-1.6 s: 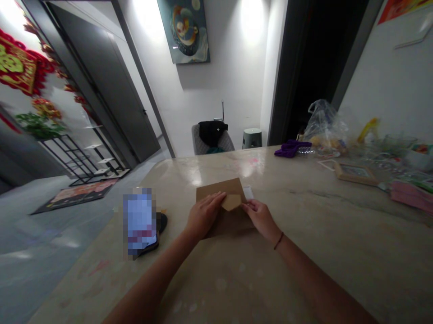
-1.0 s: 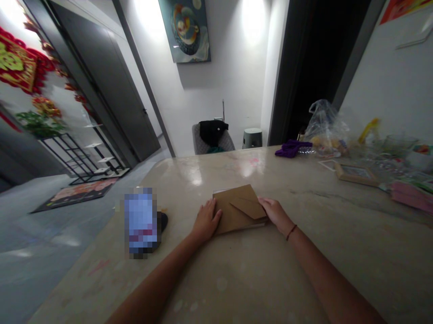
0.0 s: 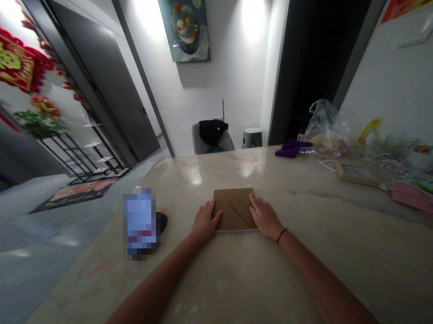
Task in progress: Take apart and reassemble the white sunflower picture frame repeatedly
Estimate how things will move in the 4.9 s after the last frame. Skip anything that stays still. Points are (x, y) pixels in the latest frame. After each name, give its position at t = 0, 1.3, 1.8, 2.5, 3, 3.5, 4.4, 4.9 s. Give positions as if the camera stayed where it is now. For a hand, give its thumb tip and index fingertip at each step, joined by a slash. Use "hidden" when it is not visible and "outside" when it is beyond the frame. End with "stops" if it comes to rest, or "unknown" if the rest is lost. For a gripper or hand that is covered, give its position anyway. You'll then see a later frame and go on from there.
brown backing board: (235, 208) (231, 205) (230, 201) (229, 200) (231, 199) (233, 197) hidden hidden
white picture frame: (236, 212) (231, 207) (230, 203) (229, 201) (232, 200) (234, 198) (227, 199) (228, 201)
left hand: (220, 212)/(216, 201) (230, 217)/(218, 203) (214, 206)/(207, 193) (201, 209)/(200, 205) (216, 217)/(210, 222) (218, 217)/(212, 221) (203, 201)/(208, 198) (212, 210)/(208, 208)
right hand: (251, 208)/(250, 196) (241, 215)/(248, 201) (239, 221)/(244, 199) (263, 200)/(261, 197) (250, 201)/(253, 196) (245, 204)/(259, 193) (229, 221)/(220, 213) (242, 217)/(247, 199)

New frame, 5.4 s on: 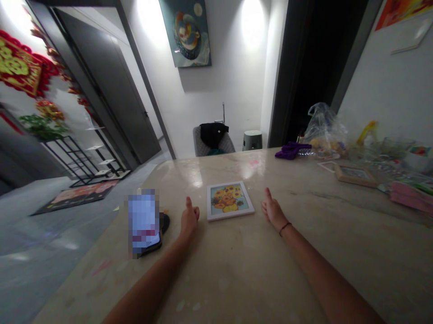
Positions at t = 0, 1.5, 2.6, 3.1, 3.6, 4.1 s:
brown backing board: hidden hidden hidden (227, 196) (239, 202) (238, 210)
white picture frame: (229, 200) (224, 191) (244, 199) (227, 199) (239, 204) (238, 212)
sunflower print: (229, 199) (224, 190) hidden hidden hidden hidden
left hand: (188, 199)/(196, 218) (207, 211)/(216, 195) (226, 229)/(230, 215) (216, 216)/(213, 209) (214, 210)/(213, 206) (214, 219)/(214, 222)
right hand: (268, 188)/(269, 208) (244, 213)/(247, 206) unknown

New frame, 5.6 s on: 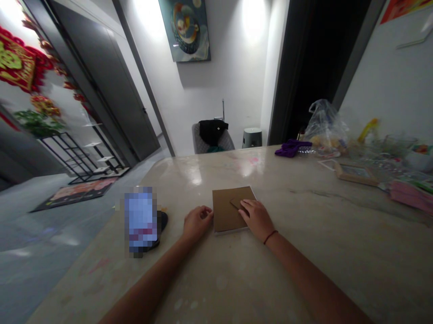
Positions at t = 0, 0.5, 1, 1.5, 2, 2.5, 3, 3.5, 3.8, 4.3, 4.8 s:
brown backing board: (233, 208) (233, 208) (231, 208) (227, 208) (217, 207) (218, 206) (196, 198) (192, 196) (190, 194) stops
white picture frame: (235, 211) (235, 211) (240, 209) (244, 208) (248, 206) (246, 206) (244, 206) (237, 209) (234, 212) stops
sunflower print: hidden hidden (250, 192) (252, 201) (250, 205) (249, 204) (244, 205) (237, 208) (234, 211) stops
left hand: (211, 213)/(210, 215) (210, 208)/(212, 208) (211, 209)/(207, 204) (208, 209)/(204, 205) (195, 209)/(193, 204) (222, 223)/(219, 204) (203, 211)/(201, 201) (199, 207)/(195, 198) (196, 205)/(192, 197) (213, 215)/(215, 207) (213, 215)/(215, 208)
right hand: (240, 210)/(239, 203) (240, 212)/(237, 204) (254, 200)/(254, 198) (262, 202)/(260, 201) (269, 201)/(265, 199) (268, 202)/(264, 199) (268, 202)/(264, 199) (262, 205)/(258, 202) (259, 207)/(254, 203) (256, 206)/(254, 205) (244, 213)/(252, 210)

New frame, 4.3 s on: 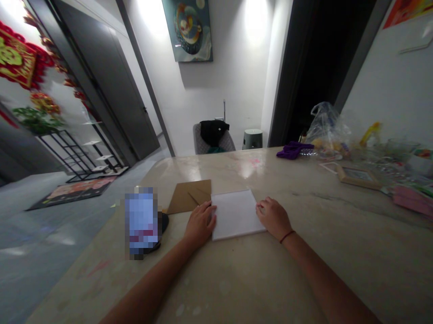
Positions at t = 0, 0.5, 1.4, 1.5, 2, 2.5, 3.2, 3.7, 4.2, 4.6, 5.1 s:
white picture frame: (236, 213) (234, 213) (237, 217) (237, 217) (238, 222) stops
sunflower print: (236, 212) (234, 213) (235, 210) (235, 210) (240, 199) (233, 194) (238, 194) (241, 197) (231, 200) (234, 213) (234, 213)
left hand: (214, 216)/(216, 208) (215, 217)/(217, 209) (215, 216)/(217, 210) (215, 216)/(217, 210) (215, 210)/(215, 202) (219, 207)/(219, 215) (222, 214)/(227, 216) (227, 214)/(228, 214) (212, 209)/(216, 207) (214, 214)/(210, 215) (216, 215)/(215, 206)
right hand: (259, 207)/(257, 207) (246, 215)/(254, 212) (250, 208)/(253, 195) (252, 206)/(255, 196) (256, 200)/(258, 205) (255, 200)/(257, 194) (252, 211)/(238, 197) (247, 204)/(244, 194) (259, 199)/(258, 198) (258, 211)/(258, 214) (257, 214)/(251, 203)

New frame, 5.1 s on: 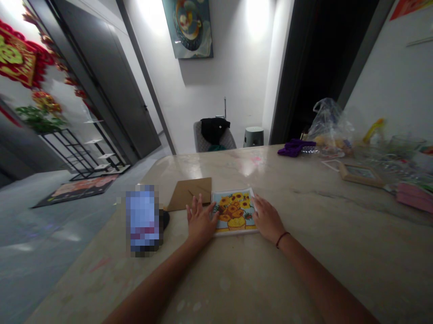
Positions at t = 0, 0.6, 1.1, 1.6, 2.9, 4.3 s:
brown backing board: (191, 193) (191, 193) (190, 191) (194, 193) (275, 184) (237, 213)
left hand: (217, 212)/(215, 204) (201, 205)/(196, 194) (200, 202)/(204, 196) (189, 191)/(189, 188) (237, 228)/(236, 218) (213, 210)/(212, 205)
right hand: (257, 211)/(252, 201) (256, 208)/(253, 199) (256, 207)/(253, 200) (251, 208)/(248, 201) (283, 194)/(287, 191) (254, 207)/(251, 201)

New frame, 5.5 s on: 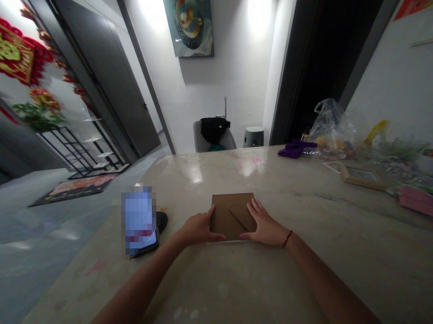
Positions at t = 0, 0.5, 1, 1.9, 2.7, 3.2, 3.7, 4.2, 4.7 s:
brown backing board: (234, 215) (231, 213) (232, 207) (233, 200) hidden hidden hidden hidden hidden
white picture frame: (234, 218) (232, 215) (232, 209) (233, 203) (233, 197) (231, 208) (228, 206) (225, 198) (225, 198)
sunflower print: hidden hidden hidden hidden (233, 195) (231, 208) (228, 206) (225, 198) (225, 198)
left hand: (225, 240)/(215, 207) (226, 241)/(215, 213) (215, 213)/(210, 198) (217, 217)/(213, 219) (205, 202)/(207, 196) (192, 194)/(195, 218) (211, 209)/(204, 210) (208, 206)/(199, 203) (186, 204)/(200, 219)
right hand: (238, 238)/(247, 204) (237, 237)/(246, 203) (245, 215)/(252, 191) (252, 201)/(252, 197) (244, 215)/(232, 203) (264, 192)/(257, 216) (244, 223)/(247, 215) (253, 197)/(253, 206) (260, 193)/(256, 212)

